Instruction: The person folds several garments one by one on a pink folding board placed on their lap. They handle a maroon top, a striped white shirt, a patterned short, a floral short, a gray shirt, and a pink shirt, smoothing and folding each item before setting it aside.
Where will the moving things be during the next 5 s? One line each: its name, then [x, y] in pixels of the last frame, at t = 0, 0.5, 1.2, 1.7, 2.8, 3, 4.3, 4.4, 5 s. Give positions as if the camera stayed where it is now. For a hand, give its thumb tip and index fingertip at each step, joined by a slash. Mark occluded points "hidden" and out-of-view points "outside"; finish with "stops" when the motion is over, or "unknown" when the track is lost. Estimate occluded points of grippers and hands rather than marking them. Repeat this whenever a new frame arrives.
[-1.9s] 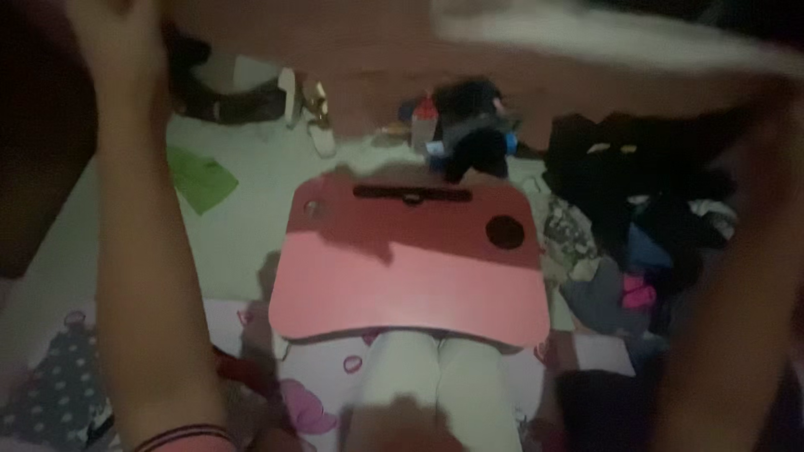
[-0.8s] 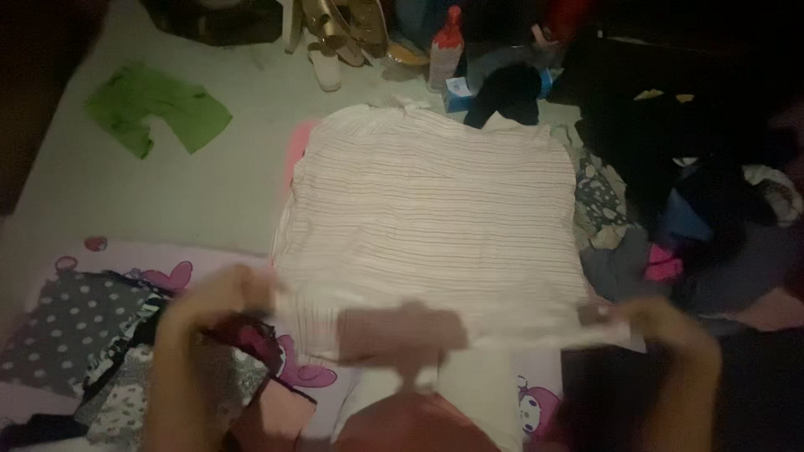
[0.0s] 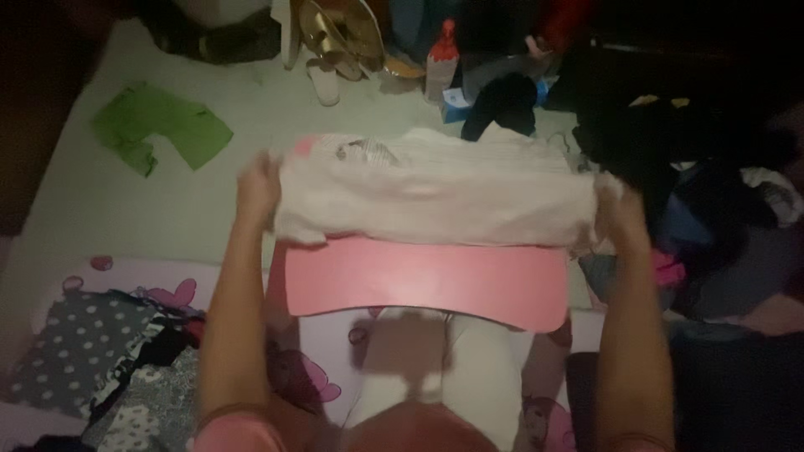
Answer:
white striped collared shirt: [437, 195] [435, 201] [434, 226] [429, 230] [429, 231] [429, 231] [435, 227] [432, 227] [429, 261]
left hand: [277, 164]/[261, 157] [296, 229]/[282, 227] [297, 274]/[281, 270] [363, 201]/[350, 187] [372, 289]/[370, 259] [368, 277]/[363, 258] [315, 190]/[298, 186] [320, 209]/[304, 206] [319, 262]/[302, 257]
right hand: [601, 186]/[602, 190] [579, 241]/[584, 250] [583, 275]/[596, 277] [418, 223]/[429, 233] [410, 300]/[399, 275] [426, 284]/[422, 265] [575, 179]/[572, 174] [572, 193]/[566, 191] [580, 261]/[576, 258]

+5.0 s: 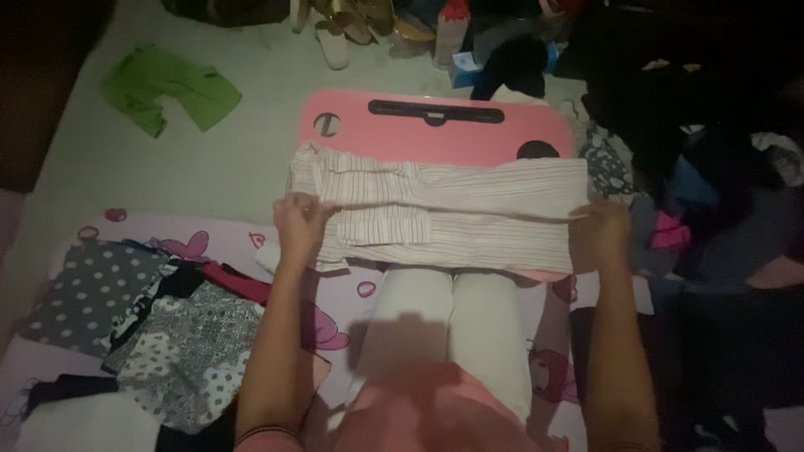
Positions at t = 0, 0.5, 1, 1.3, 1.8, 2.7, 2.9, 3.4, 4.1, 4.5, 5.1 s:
white striped collared shirt: [437, 211] [440, 223] [440, 220] [437, 222] [430, 225] [432, 223] [433, 223] [430, 227] [436, 227] [484, 233] [441, 222]
left hand: [333, 209]/[316, 204] [332, 238]/[316, 232] [394, 199]/[393, 174] [399, 210]/[385, 182] [400, 211]/[387, 183] [398, 210]/[385, 182] [396, 210]/[383, 182] [398, 210]/[384, 181] [404, 209]/[391, 181] [455, 223]/[433, 183] [486, 208]/[497, 208]
right hand: [583, 214]/[579, 211] [579, 248]/[575, 245] [499, 210]/[505, 194] [515, 207]/[535, 183] [558, 216]/[565, 233] [556, 266]/[569, 235] [583, 253]/[584, 236] [586, 260]/[588, 245] [569, 230]/[572, 232] [627, 225]/[634, 219] [521, 205]/[523, 188]

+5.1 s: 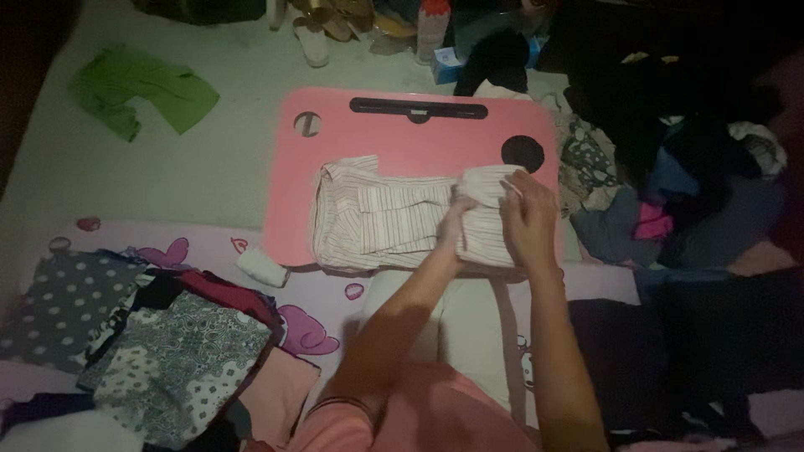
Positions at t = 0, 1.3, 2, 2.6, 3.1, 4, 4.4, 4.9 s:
white striped collared shirt: [425, 218] [426, 231] [425, 227] [439, 230] [435, 224] [407, 216] [404, 221] [405, 223]
left hand: [469, 202]/[480, 201] [449, 195]/[448, 189] [479, 223]/[473, 196] [472, 233]/[464, 199] [425, 208]/[440, 199] [366, 207]/[383, 205] [367, 216]/[325, 206] [369, 223]/[352, 216]
right hand: [502, 198]/[503, 180] [471, 228]/[472, 203] [472, 230]/[472, 207] [535, 227]/[542, 224] [489, 216]/[497, 208] [377, 238]/[383, 197] [373, 246]/[379, 206] [390, 271]/[366, 236]

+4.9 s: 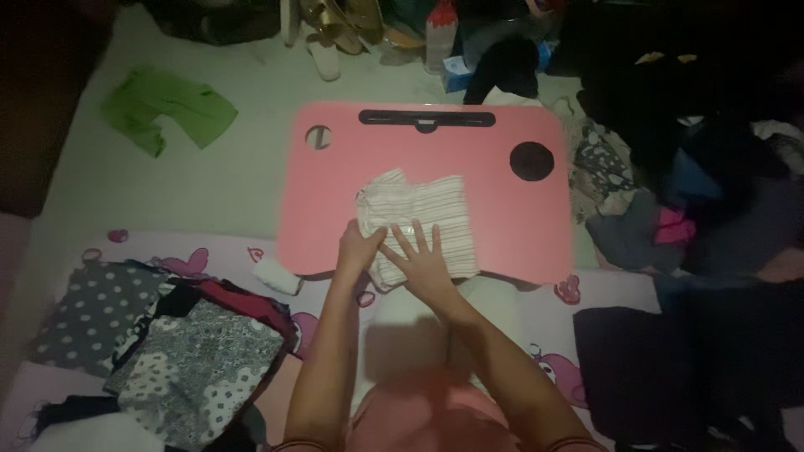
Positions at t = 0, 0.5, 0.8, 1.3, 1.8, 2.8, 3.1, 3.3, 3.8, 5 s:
white striped collared shirt: [417, 229] [446, 240] [465, 245] [517, 269] outside outside outside outside hidden hidden
black shorts with cream dot pattern: [602, 161] [602, 161] [602, 161] [602, 161] [602, 161] [602, 161] [602, 161] [602, 161] [626, 178] [568, 224]
left hand: [383, 228]/[366, 221] [346, 195]/[355, 185] [397, 217]/[426, 221] [474, 248]/[471, 231] [605, 411]/[612, 379] outside/[658, 444] [637, 313]/[648, 299] [586, 238]/[595, 226] [574, 241]/[584, 226] [478, 149]/[483, 133]
right hand: [403, 276]/[379, 241] [482, 223]/[463, 221] [506, 223]/[486, 216] [532, 266]/[516, 254] outside outside [721, 354]/[751, 354] [640, 253]/[643, 243] [596, 187]/[607, 184] [694, 158]/[696, 155]

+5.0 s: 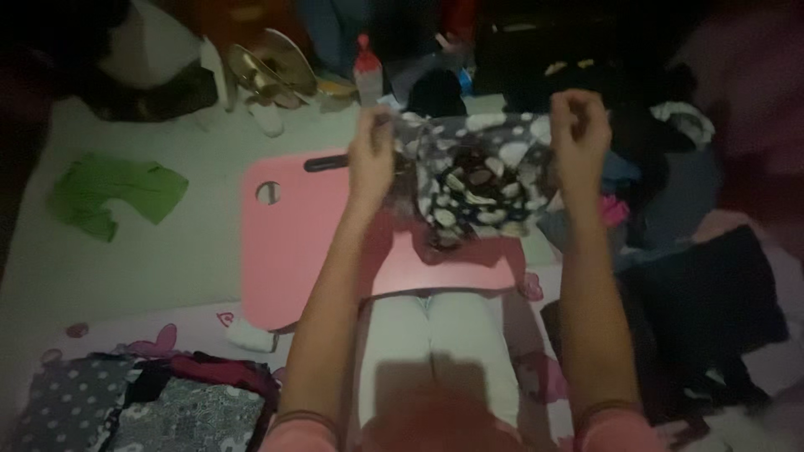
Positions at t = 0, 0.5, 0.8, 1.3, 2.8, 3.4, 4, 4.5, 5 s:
black shorts with cream dot pattern: [475, 176] [387, 238] [384, 253] [400, 259] [390, 308] [423, 318] [446, 250] [434, 292] [422, 219]
left hand: [391, 128]/[393, 115] [331, 248]/[325, 245] [423, 203]/[413, 203] [394, 197]/[400, 191] [328, 288]/[332, 286] [343, 273]/[344, 270] [349, 282]/[348, 254] [267, 256]/[272, 265] [297, 214]/[277, 192]
right hand: [555, 104]/[558, 103] [447, 246]/[450, 244] [435, 230]/[443, 227] [413, 286]/[423, 260] [516, 292]/[526, 285] [534, 252]/[528, 236] [570, 208]/[569, 200] [604, 229]/[618, 215] [638, 181]/[650, 177]

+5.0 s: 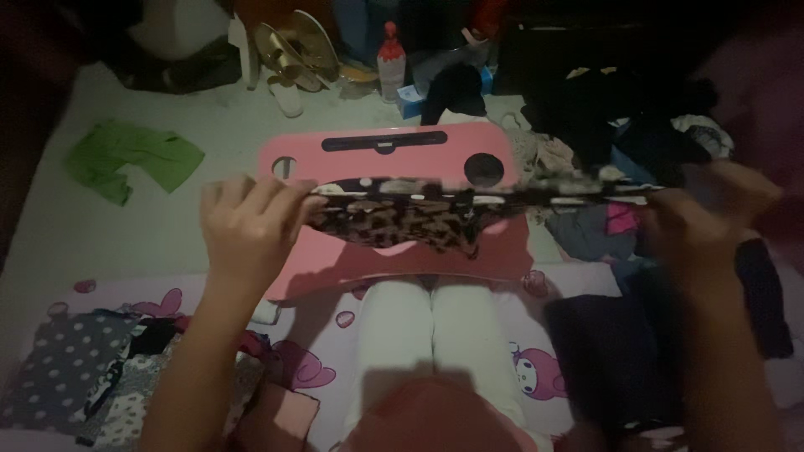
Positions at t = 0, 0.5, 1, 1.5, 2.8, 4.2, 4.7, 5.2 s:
black shorts with cream dot pattern: [446, 211] [452, 250] [435, 244] [421, 263] [416, 216] [410, 222] [407, 226] [431, 237]
left hand: [323, 203]/[307, 181] [303, 219]/[289, 214] [407, 226]/[397, 205] [417, 244]/[416, 210] [381, 250]/[379, 250] [405, 223]/[399, 214] [370, 216]/[366, 213] [444, 228]/[442, 216]
right hand: [646, 199]/[659, 194] [618, 217]/[624, 198] [454, 240]/[463, 239] [460, 249]/[449, 226] [398, 286]/[393, 268] [421, 227]/[431, 215] [445, 227]/[446, 220] [469, 220]/[474, 212]

